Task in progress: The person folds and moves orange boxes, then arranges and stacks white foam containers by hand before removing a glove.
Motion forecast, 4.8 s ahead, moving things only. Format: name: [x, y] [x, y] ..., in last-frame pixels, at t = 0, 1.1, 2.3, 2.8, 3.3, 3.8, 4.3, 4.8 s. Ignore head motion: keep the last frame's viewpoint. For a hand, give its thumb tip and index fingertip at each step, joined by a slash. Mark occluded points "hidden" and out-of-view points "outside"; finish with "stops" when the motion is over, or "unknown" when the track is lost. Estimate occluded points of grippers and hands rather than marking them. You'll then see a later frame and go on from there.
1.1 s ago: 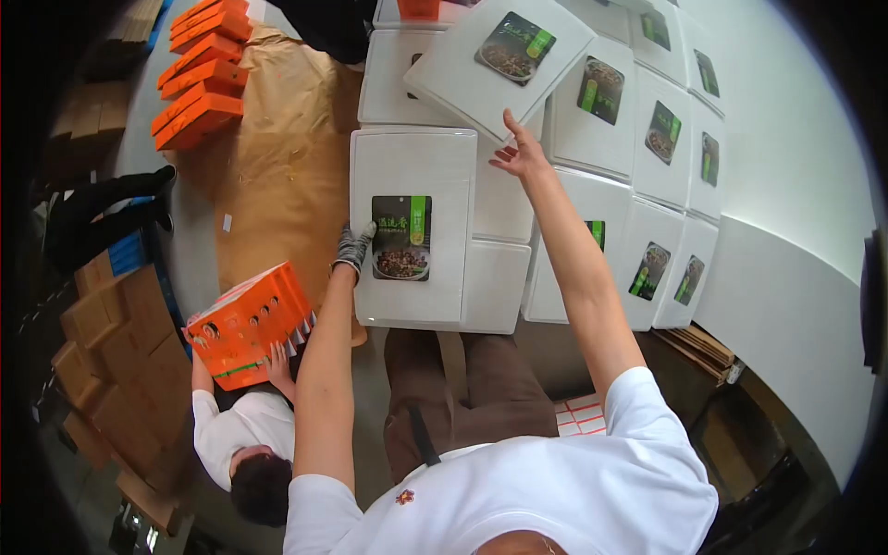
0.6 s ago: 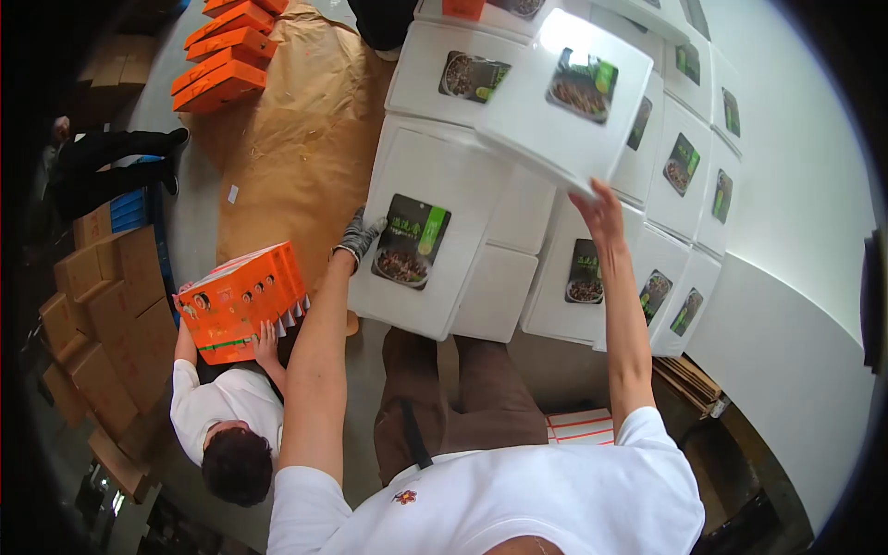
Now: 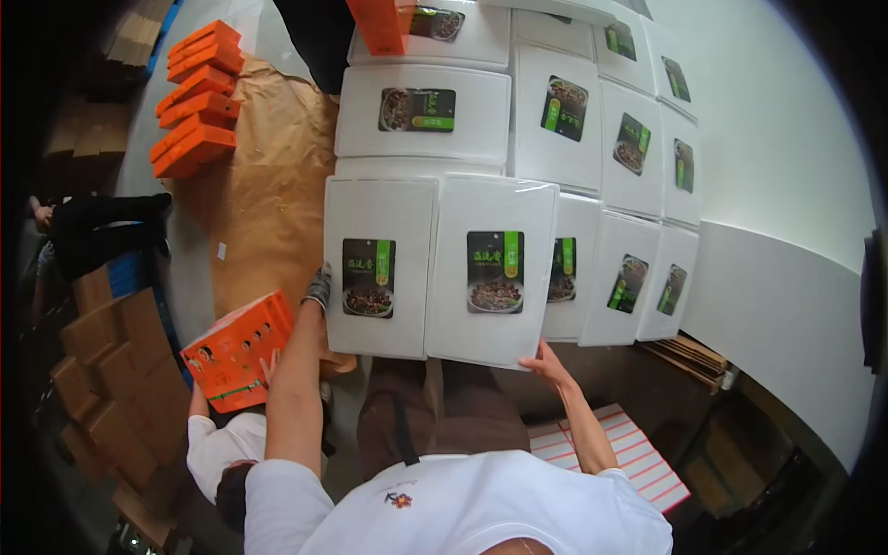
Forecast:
left hand: [328, 262]/[327, 263] [373, 417]/[368, 410] outside/[426, 554] outside outside/[438, 551] outside/[425, 553] outside/[432, 548] outside
right hand: [526, 361]/[527, 334] [536, 392]/[535, 381] [465, 554]/[457, 552] [471, 553]/[466, 549] outside/[458, 549] outside/[442, 552] outside/[450, 547] [484, 547]/[481, 542]

